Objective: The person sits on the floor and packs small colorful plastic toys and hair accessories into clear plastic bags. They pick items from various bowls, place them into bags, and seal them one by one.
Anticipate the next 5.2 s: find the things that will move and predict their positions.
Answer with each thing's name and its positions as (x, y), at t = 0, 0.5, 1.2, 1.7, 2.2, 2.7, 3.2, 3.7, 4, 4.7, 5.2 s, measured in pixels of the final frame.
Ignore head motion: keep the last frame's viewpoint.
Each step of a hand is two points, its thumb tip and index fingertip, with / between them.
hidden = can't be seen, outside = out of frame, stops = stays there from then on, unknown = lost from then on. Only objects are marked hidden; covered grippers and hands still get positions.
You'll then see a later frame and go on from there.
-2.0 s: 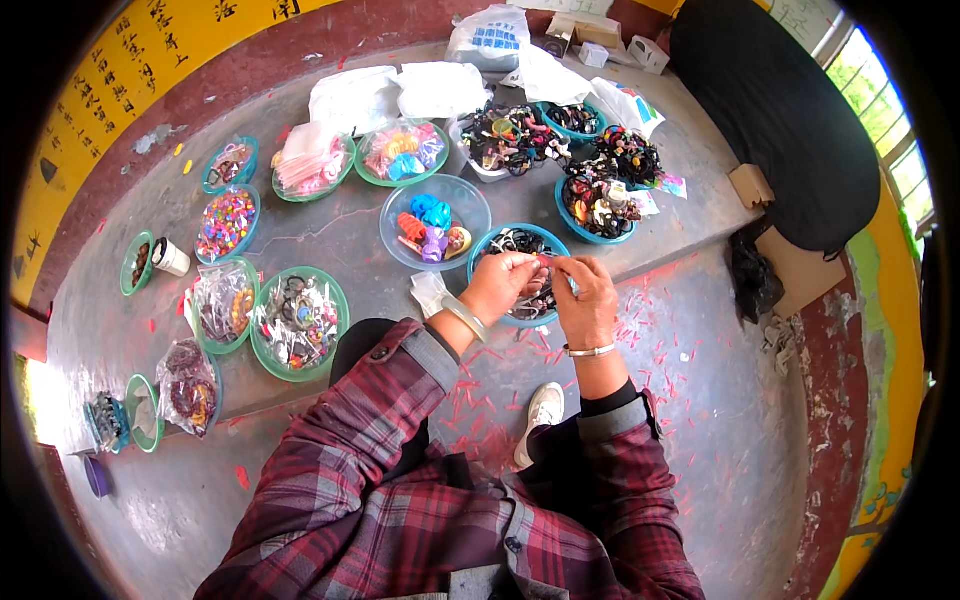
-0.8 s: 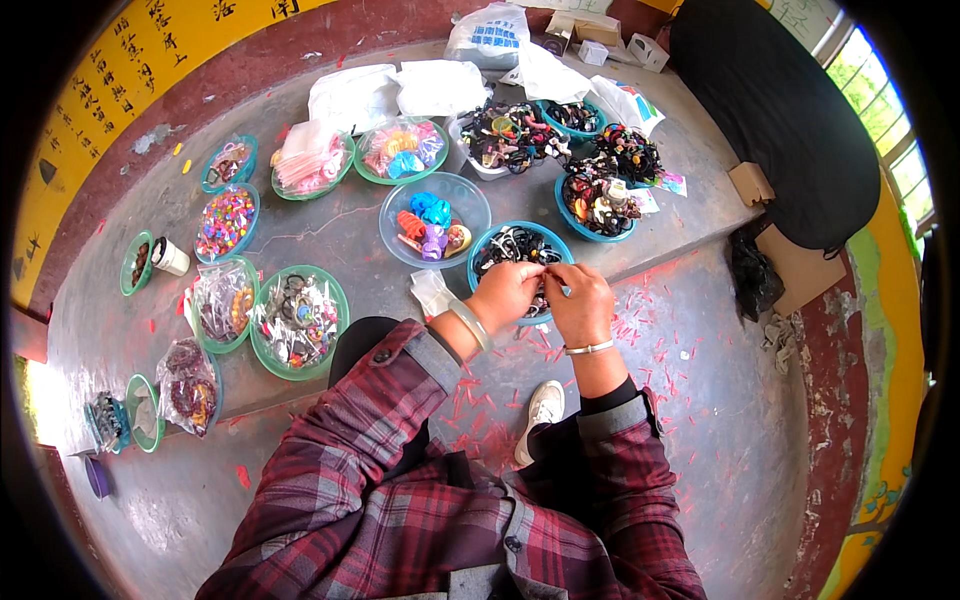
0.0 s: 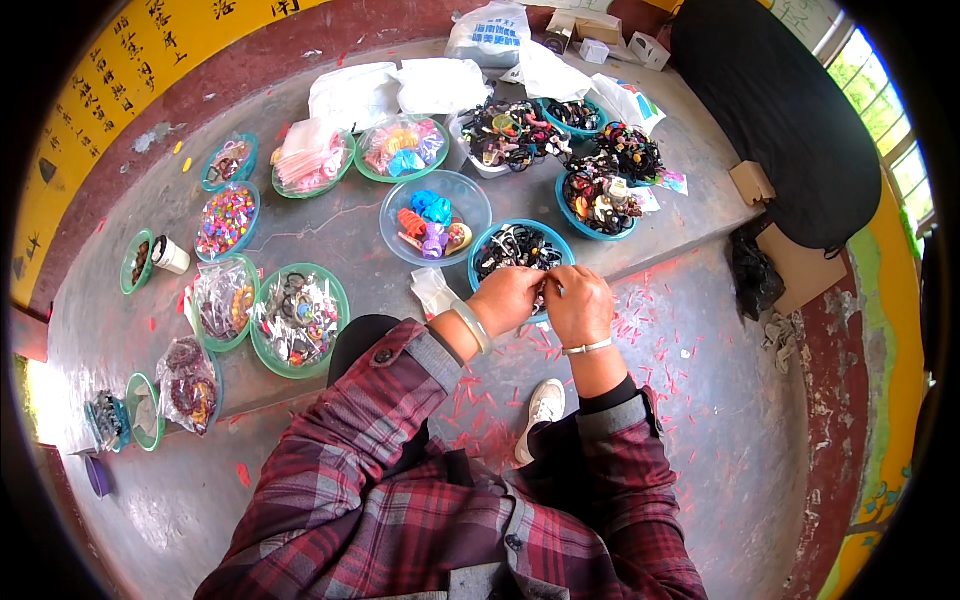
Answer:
small clear plastic bag: (540, 292) (541, 295) (542, 288) (545, 289) (549, 290) (539, 287) (523, 279) (533, 281) stops
left hand: (542, 284)/(549, 281) (538, 287)/(546, 283) (543, 273)/(553, 274) (540, 276)/(543, 271) (546, 283)/(548, 278) (536, 261)/(547, 265) (505, 242)/(515, 246) (516, 246)/(526, 252) (518, 250)/(527, 254) stops
right hand: (555, 279)/(557, 279) (554, 283)/(556, 283) (561, 272)/(558, 269) (553, 274)/(554, 270) (559, 275)/(558, 274) (581, 264)/(578, 265) (629, 284)/(628, 283) (647, 299)/(646, 298) (644, 299)/(646, 305) (693, 275)/(662, 273) (665, 281)/(654, 290)

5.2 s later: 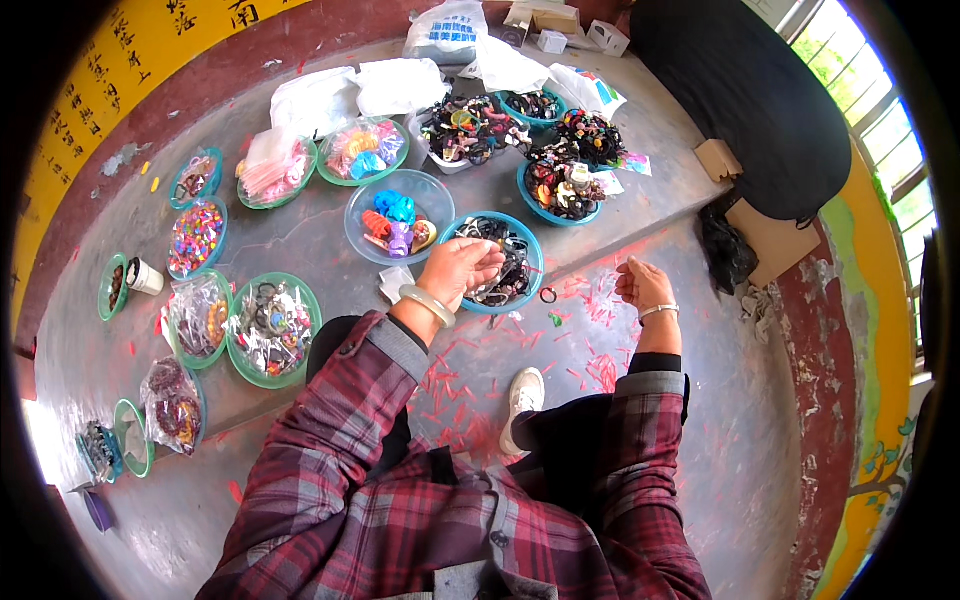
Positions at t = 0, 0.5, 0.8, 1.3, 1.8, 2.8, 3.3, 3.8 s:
left hand: (484, 243)/(494, 247) (487, 237)/(500, 241) (493, 238)/(505, 240) (502, 249)/(511, 248) (495, 247)/(510, 248) (500, 247)/(504, 246) (497, 240)/(509, 245) (508, 254)/(510, 233)
right hand: (630, 259)/(621, 270) (525, 264)/(525, 255) (531, 257)/(531, 255) (533, 258)/(531, 253) (537, 261)/(531, 251) (524, 261)/(524, 249) (533, 256)/(532, 252) (537, 262)/(537, 257)

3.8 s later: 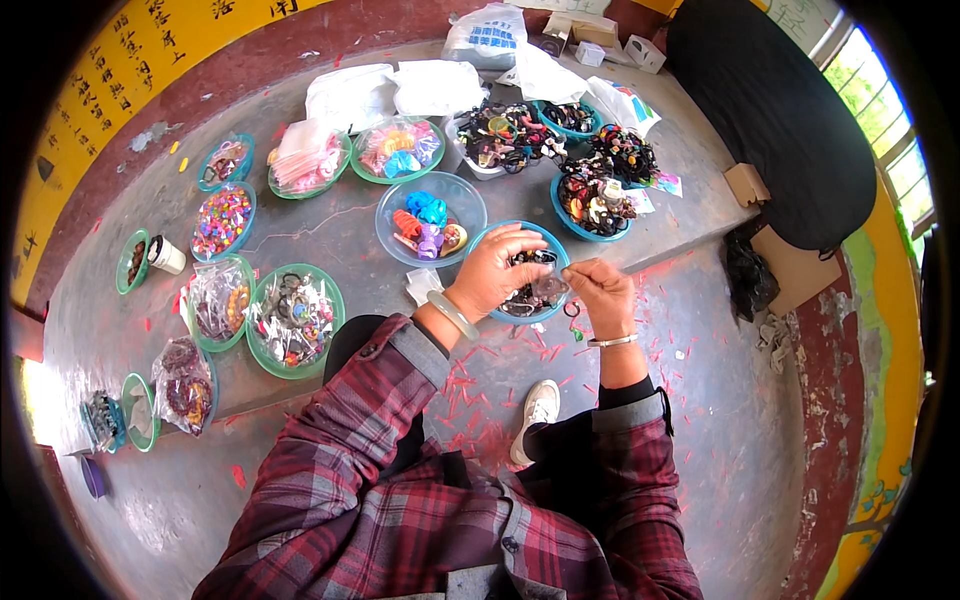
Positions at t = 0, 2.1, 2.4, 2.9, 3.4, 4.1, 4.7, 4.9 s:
small clear plastic bag: (549, 285) (284, 344) hidden hidden hidden hidden hidden hidden
stack of clear bags with red strips: (423, 285) (423, 285) (423, 285) (423, 285) (423, 285) (423, 285) (433, 296) (438, 299)
left hand: (541, 267)/(544, 246) (287, 352)/(282, 342) (313, 339)/(315, 331) (328, 341)/(330, 343) (316, 330)/(314, 329) (442, 318)/(442, 323) (446, 319)/(442, 323) (447, 311)/(443, 313)
right hand: (567, 277)/(568, 272) (576, 275)/(565, 277) (568, 278)/(557, 280) (559, 281)/(551, 284) (573, 277)/(564, 283) (588, 270)/(576, 283) (588, 275)/(576, 289) (574, 276)/(565, 290)

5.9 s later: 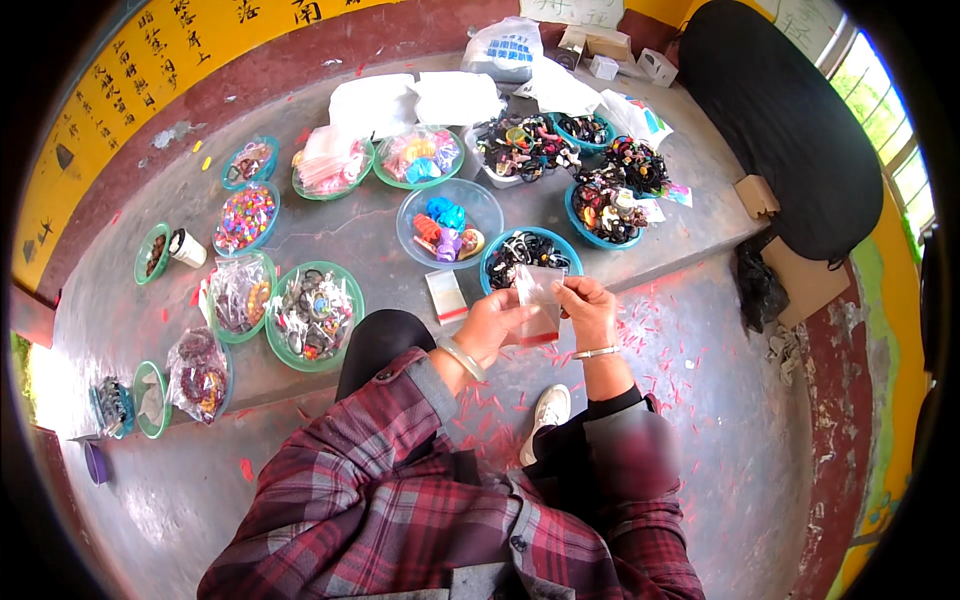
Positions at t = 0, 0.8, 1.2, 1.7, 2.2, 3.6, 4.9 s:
stack of clear bags with red strips: (537, 304) (527, 307) (525, 310) (523, 305) (521, 308) (459, 312) (450, 287)
clear plastic bag with red strip: hidden hidden hidden hidden hidden (549, 288) (542, 266)
left hand: (536, 309)/(536, 297) (520, 299)/(527, 297) (521, 300)/(525, 300) (504, 284)/(517, 289) (508, 288)/(516, 293) (447, 304)/(449, 304) (528, 251)/(536, 254)
right hand: (557, 285)/(558, 285) (546, 288)/(549, 289) (548, 287)/(548, 288) (551, 290)/(554, 286) (537, 303)/(540, 292) (594, 270)/(589, 272) (569, 288)/(571, 276)

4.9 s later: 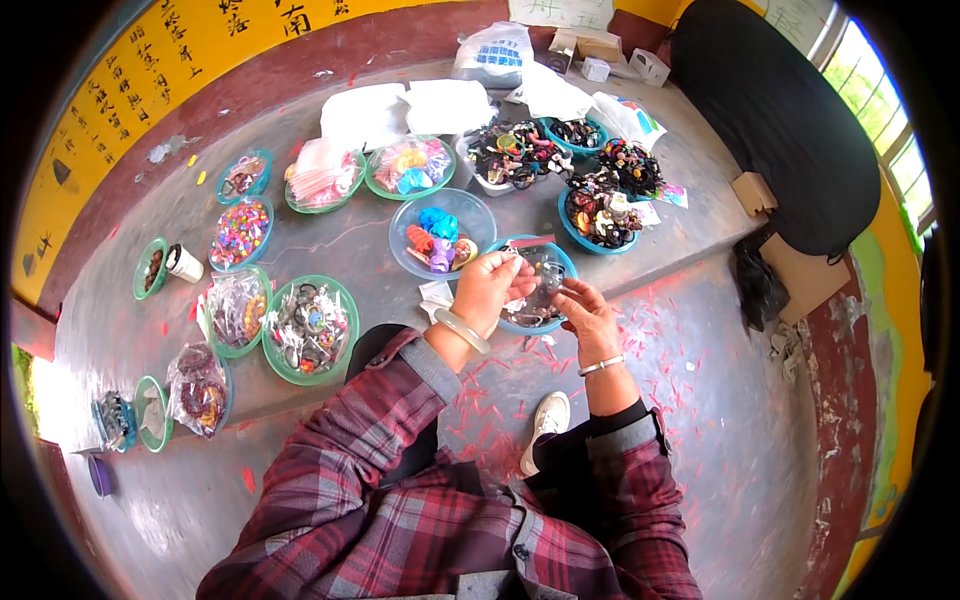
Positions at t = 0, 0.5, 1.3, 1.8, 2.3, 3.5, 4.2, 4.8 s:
clear plastic bag with red strip: (533, 276) (551, 299) (549, 297) (544, 294) (547, 282) (532, 266) (543, 279) (539, 293)
left hand: (517, 262)/(526, 265) (541, 287)/(549, 295) (535, 288)/(539, 290) (533, 284)/(537, 286) (539, 298)/(537, 294) (531, 285)/(540, 292) (542, 300)/(543, 302) (539, 300)/(539, 303)
right hand: (560, 297)/(562, 285) (566, 293)/(563, 292) (575, 291)/(579, 281) (562, 298)/(567, 288) (551, 304)/(551, 303) (557, 294)/(565, 286) (555, 304)/(554, 304) (559, 295)/(563, 278)

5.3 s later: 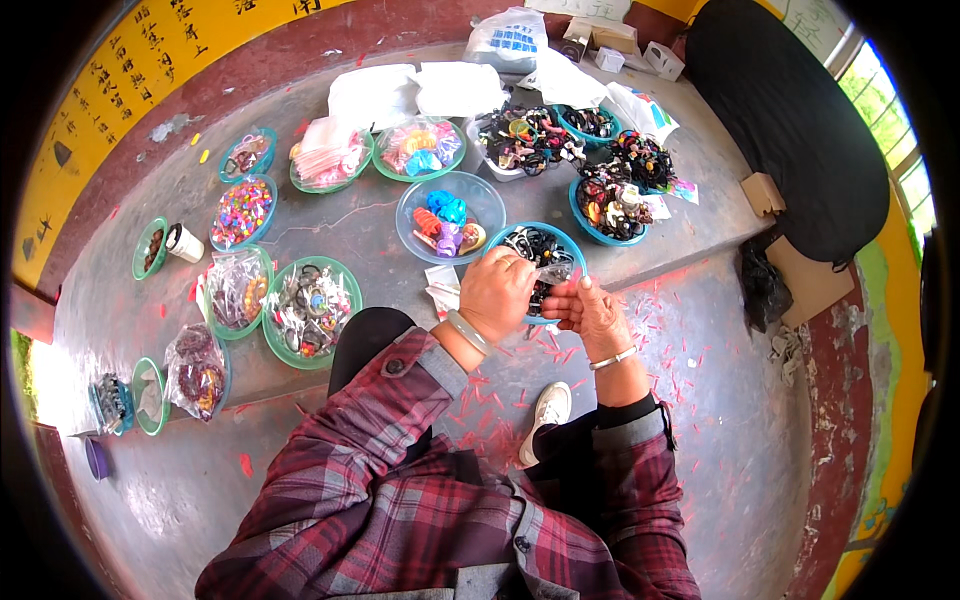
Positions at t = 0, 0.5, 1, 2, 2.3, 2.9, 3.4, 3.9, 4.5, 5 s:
clear plastic bag with red strip: (552, 273) (563, 304) (555, 318) (545, 308) (519, 262) (482, 236) (493, 238) (524, 258) (547, 280) (535, 277)
hair tie with pink ornament: hidden hidden hidden hidden hidden hidden (554, 256) (567, 258) (567, 273) (554, 272)
left hand: (537, 275)/(532, 273) (553, 316)/(558, 302) (554, 332)/(568, 310) (544, 310)/(545, 310) (513, 258)/(517, 257) (482, 227)/(489, 231) (491, 226)/(497, 229) (523, 240)/(532, 241) (549, 269)/(556, 270) (528, 253)/(537, 257)
right hand: (584, 278)/(562, 291) (576, 291)/(569, 297) (566, 324)/(567, 318) (556, 305)/(554, 283) (574, 267)/(576, 255) (520, 283)/(526, 273) (557, 255)/(556, 256) (605, 243)/(592, 241) (599, 254)/(585, 252) (567, 282)/(563, 255)

